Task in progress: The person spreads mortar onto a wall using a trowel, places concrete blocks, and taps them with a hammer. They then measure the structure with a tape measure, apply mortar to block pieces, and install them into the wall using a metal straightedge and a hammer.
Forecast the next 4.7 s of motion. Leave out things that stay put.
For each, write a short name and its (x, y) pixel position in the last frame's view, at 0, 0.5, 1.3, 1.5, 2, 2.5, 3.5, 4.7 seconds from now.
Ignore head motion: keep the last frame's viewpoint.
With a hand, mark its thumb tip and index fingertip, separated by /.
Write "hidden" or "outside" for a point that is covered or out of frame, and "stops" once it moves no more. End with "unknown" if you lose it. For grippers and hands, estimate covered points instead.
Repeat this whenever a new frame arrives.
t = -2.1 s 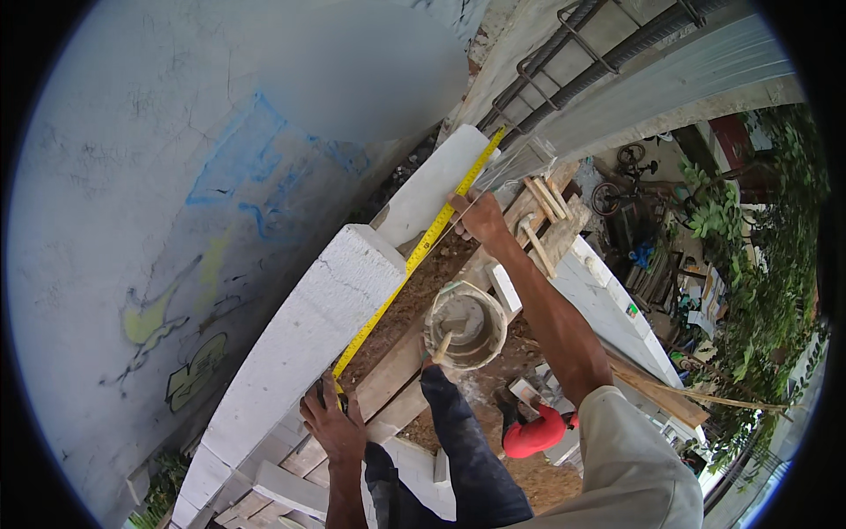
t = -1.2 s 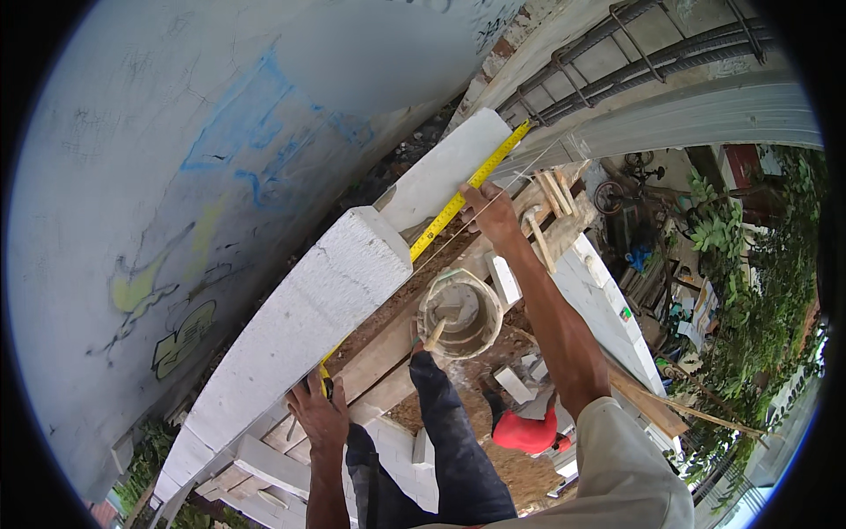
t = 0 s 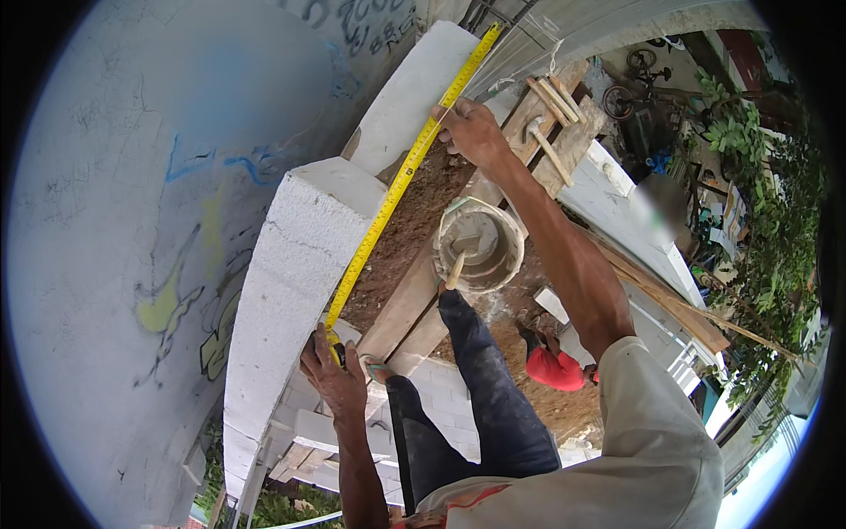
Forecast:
yellow tape measure: (337, 350) (355, 371) (431, 358) (446, 332) (543, 228) (545, 190) stops
small white concrete block piece: (518, 199) (518, 199) (518, 199) (518, 199) (518, 199) (518, 199) (396, 306) (435, 266)
wooden-handled trowel: (459, 263) (459, 263) (459, 263) (459, 263) (459, 263) (459, 263) (457, 266) (471, 314)
left hand: (348, 348)/(320, 327) (368, 377)/(343, 355) (442, 373)/(418, 337) (465, 347)/(433, 308) (431, 381)/(414, 352) (421, 359)/(413, 344) (394, 277)/(429, 276) (439, 247)/(456, 251)
right hand: (433, 108)/(438, 122) (412, 165)/(417, 173) (435, 336)/(427, 336) (453, 322)/(436, 318) (538, 222)/(541, 225) (535, 200)/(554, 185) (456, 267)/(468, 270) (484, 349)/(488, 331)

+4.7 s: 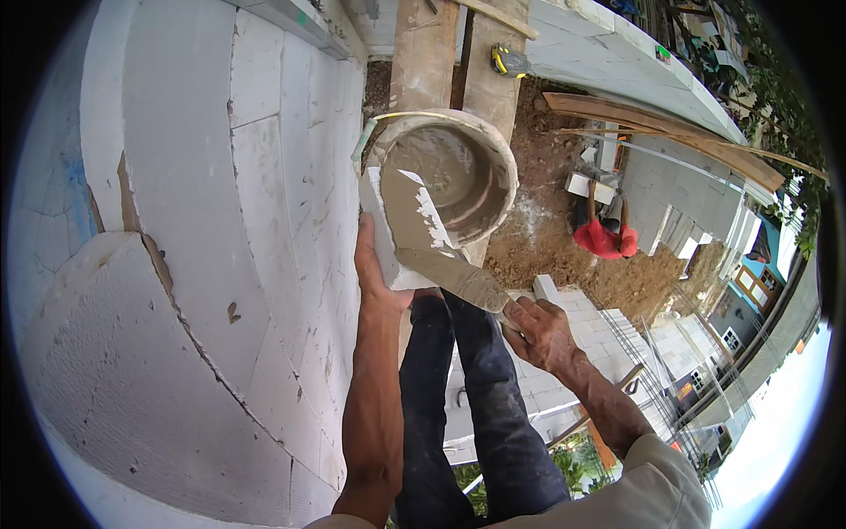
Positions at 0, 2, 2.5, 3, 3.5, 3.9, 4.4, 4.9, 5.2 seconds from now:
small white concrete block piece: (407, 227) (388, 291) (382, 292) (387, 304) (408, 387) (204, 525) hidden hidden hidden
wooden-handled trowel: (469, 284) (475, 249) (468, 280) (485, 200) stops
left hand: (366, 216)/(400, 205) (376, 296)/(388, 246) (371, 298)/(384, 258) (349, 312)/(375, 297) (358, 467)/(395, 379) unknown
right hand: (509, 330)/(504, 304) (507, 288)/(507, 261) (509, 319)/(509, 294) (473, 280)/(478, 230) (479, 356)/(443, 289) outside/(162, 343) (340, 233)/(350, 147) outside unknown

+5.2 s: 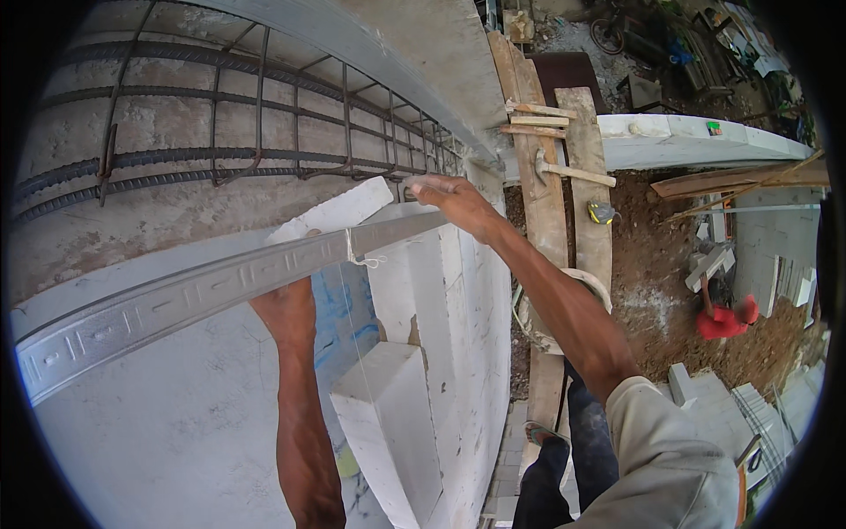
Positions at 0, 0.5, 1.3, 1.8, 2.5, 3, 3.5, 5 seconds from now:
small white concrete block piece: (333, 214) (345, 207) (368, 197) (386, 190) (396, 192) stops
left hand: (311, 246)/(288, 235) (314, 240)/(301, 243) (331, 233)/(331, 204) (365, 214)/(370, 192) (362, 214)/(372, 183) (370, 202)/(376, 181) (376, 208)/(379, 185) (352, 227)/(369, 188)
right hand: (414, 189)/(411, 186) (395, 200)/(398, 188) (415, 193)/(422, 184) (422, 194)/(430, 198) (438, 192)/(434, 194) (446, 194)/(428, 181) (450, 204)/(438, 193) (584, 178)/(580, 162)

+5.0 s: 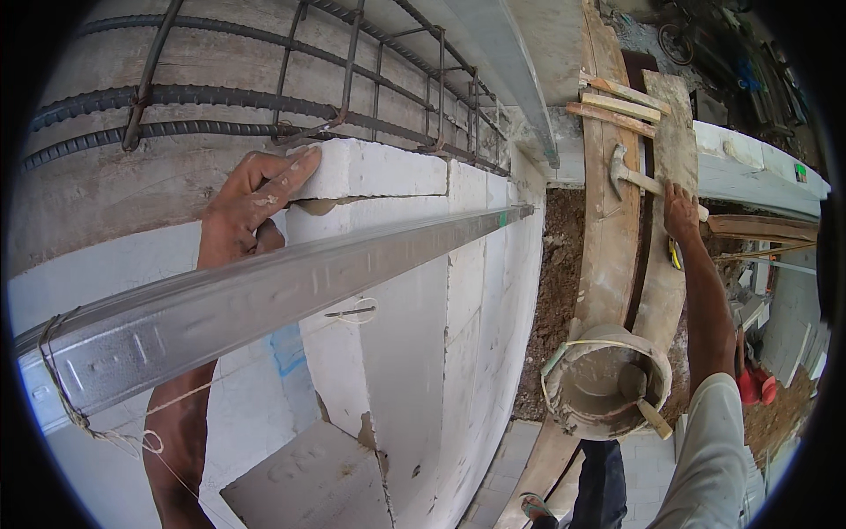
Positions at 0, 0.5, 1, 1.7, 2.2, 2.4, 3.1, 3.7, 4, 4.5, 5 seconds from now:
small white concrete block piece: (370, 171) (357, 148) (348, 169) (345, 183) (326, 188) (270, 203) (361, 168) (356, 161) (311, 178) stops
wooden-handled claw hammer: (652, 185) (664, 189) (465, 179) (314, 162) (299, 176) (264, 176) (644, 229) (645, 216) stops
left hand: (284, 232)/(316, 159) (337, 154)/(343, 174) (342, 201)/(342, 173) (342, 203)/(343, 179) (315, 204)/(335, 184) (300, 251)/(287, 194) (300, 241)/(297, 181) (314, 202)/(332, 174) (214, 332)/(225, 276) outside outside
right hand: (671, 200)/(669, 178) (673, 211)/(681, 196) (641, 300)/(555, 173) (541, 219)/(367, 155) (513, 227)/(348, 168) (450, 225)/(305, 169) (659, 269)/(652, 218) (696, 380)/(715, 342) outside outside unknown

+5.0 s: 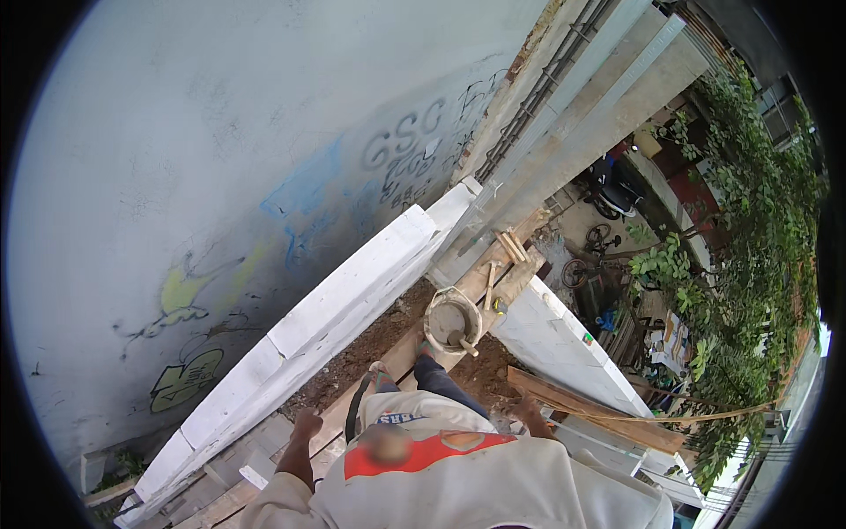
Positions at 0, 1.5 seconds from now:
left hand: (318, 419)/(320, 414) (391, 397)/(382, 390)
right hand: (503, 412)/(512, 391) (493, 416)/(497, 408)

